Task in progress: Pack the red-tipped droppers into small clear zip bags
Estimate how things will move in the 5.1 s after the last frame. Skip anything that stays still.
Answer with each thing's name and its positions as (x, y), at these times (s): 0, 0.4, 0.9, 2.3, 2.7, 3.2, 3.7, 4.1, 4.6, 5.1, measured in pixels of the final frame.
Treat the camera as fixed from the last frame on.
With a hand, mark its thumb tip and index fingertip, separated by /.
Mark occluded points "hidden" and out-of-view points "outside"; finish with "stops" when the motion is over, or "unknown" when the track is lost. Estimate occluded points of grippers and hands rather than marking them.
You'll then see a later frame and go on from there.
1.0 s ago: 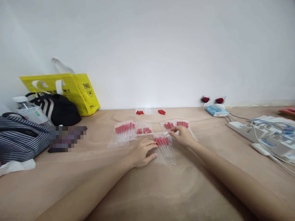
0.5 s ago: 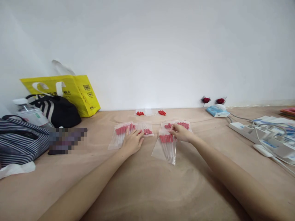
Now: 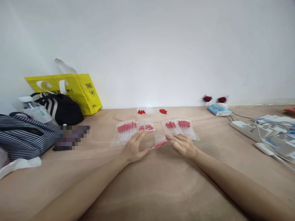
zip bag of red-tipped droppers: (160, 142) (158, 143) (158, 142) (157, 140) (158, 142) (168, 123) (156, 125) stops
zip bag of red-tipped droppers: (171, 128) (171, 128) (171, 128) (171, 128) (171, 128) (171, 128) (172, 129) (172, 129) (166, 126) (160, 147)
left hand: (150, 148)/(148, 131) (149, 152)/(150, 154) (150, 150)/(150, 153) (150, 150)/(151, 152) (151, 152)/(153, 152) (150, 138)/(150, 131) (150, 139)/(149, 132) (150, 139)/(149, 132) (159, 139)/(153, 125) (154, 143)/(156, 143)
right hand: (172, 143)/(168, 144) (169, 150)/(166, 148) (171, 149)/(170, 150) (169, 147)/(170, 149) (167, 149)/(166, 147) (173, 126)/(173, 128) (168, 127)/(164, 127) (169, 119)/(169, 121) (168, 114)/(170, 116) (163, 148)/(158, 137)

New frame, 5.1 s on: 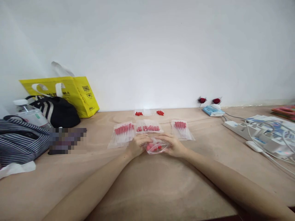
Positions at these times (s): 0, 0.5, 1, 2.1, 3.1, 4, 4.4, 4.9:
zip bag of red-tipped droppers: (156, 146) (154, 155) (152, 153) (154, 146) (153, 144) (151, 142) (151, 142) (153, 144)
left hand: (152, 144)/(153, 144) (143, 165)/(153, 150) (149, 169)/(153, 153) (147, 163)/(151, 156) (146, 152)/(147, 153) (146, 152)/(148, 152) (145, 152)/(146, 153) (146, 153)/(146, 154)
right hand: (160, 148)/(155, 138) (164, 172)/(154, 153) (155, 162)/(150, 157) (164, 156)/(161, 153) (157, 152)/(158, 152) (149, 151)/(152, 154) (161, 149)/(161, 151) (159, 152)/(158, 147)

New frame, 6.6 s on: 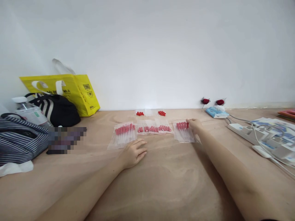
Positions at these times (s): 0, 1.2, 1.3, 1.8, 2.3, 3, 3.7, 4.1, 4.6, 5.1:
zip bag of red-tipped droppers: hidden (155, 148) (156, 148) (155, 146) (155, 145) (153, 143) (152, 143) (153, 143) (155, 144) (164, 146)
left hand: (145, 152)/(147, 152) (147, 156)/(150, 157) (148, 157)/(151, 157) (148, 156)/(150, 157) (148, 154)/(149, 156) (148, 154)/(151, 156) (149, 154)/(152, 155) (149, 153)/(153, 155) (148, 154)/(150, 155) (149, 157)/(152, 143)

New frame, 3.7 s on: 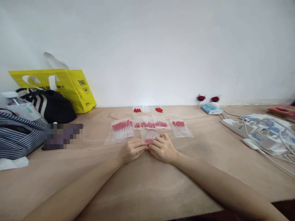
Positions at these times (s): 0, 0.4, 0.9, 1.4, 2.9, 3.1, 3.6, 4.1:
zip bag of red-tipped droppers: (149, 138) (149, 137) (152, 139) (160, 139) (169, 122) stops
zip bag of red-tipped droppers: (181, 128) (181, 128) (181, 128) (181, 128) (188, 123) (188, 118) (152, 140) (151, 141)
left hand: (146, 148)/(149, 149) (145, 147)/(149, 149) (145, 148)/(147, 149) (146, 151)/(149, 137) (144, 148)/(147, 147) (145, 147)/(149, 143) (144, 148)/(147, 146) (143, 151)/(146, 151)
right hand: (150, 146)/(152, 149) (150, 146)/(153, 149) (164, 144)/(164, 145) (172, 139)/(168, 139) (195, 112)/(195, 117) (197, 107)/(197, 112) (163, 141)/(163, 143) (162, 147)/(162, 147)

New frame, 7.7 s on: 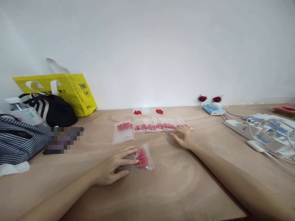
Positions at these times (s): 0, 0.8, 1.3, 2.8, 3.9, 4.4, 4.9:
zip bag of red-tipped droppers: (137, 158) (151, 146) (151, 146) (148, 144) stops
left hand: (128, 169)/(139, 161) (150, 155)/(153, 149) (149, 150)/(148, 153) (138, 152)/(141, 153) (142, 152)/(144, 153) (144, 151)/(146, 152) (147, 152)/(149, 153)
right hand: (174, 135)/(174, 135) (161, 150)/(158, 152) (158, 150)/(158, 150) (163, 149)/(160, 151) (158, 149)/(158, 151) (155, 149)/(154, 150) (153, 151)/(154, 154)

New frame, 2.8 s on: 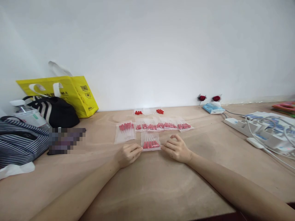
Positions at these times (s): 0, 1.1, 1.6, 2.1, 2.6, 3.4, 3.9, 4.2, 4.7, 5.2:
zip bag of red-tipped droppers: (150, 142) (150, 141) (150, 140) (150, 141) (151, 144) (140, 125) stops
zip bag of red-tipped droppers: (125, 132) (125, 132) (125, 132) (125, 132) (125, 132) (125, 132) (125, 132) (128, 128) (131, 121) (163, 125)
left hand: (140, 151)/(143, 151) (144, 151)/(146, 152) (146, 150)/(148, 151) (149, 151)/(152, 151) (145, 150)/(140, 150) (137, 126)/(135, 118) (124, 122)/(119, 122) (125, 123)/(120, 124) (120, 116)/(115, 116) (153, 132)/(149, 131)
right hand: (165, 147)/(162, 150) (160, 147)/(160, 150) (157, 147)/(156, 149) (155, 149)/(156, 152) (159, 148)/(163, 153) (159, 152)/(159, 154) (159, 153)/(160, 155) (159, 153)/(160, 155) (158, 144)/(157, 142) (163, 133)/(159, 129)

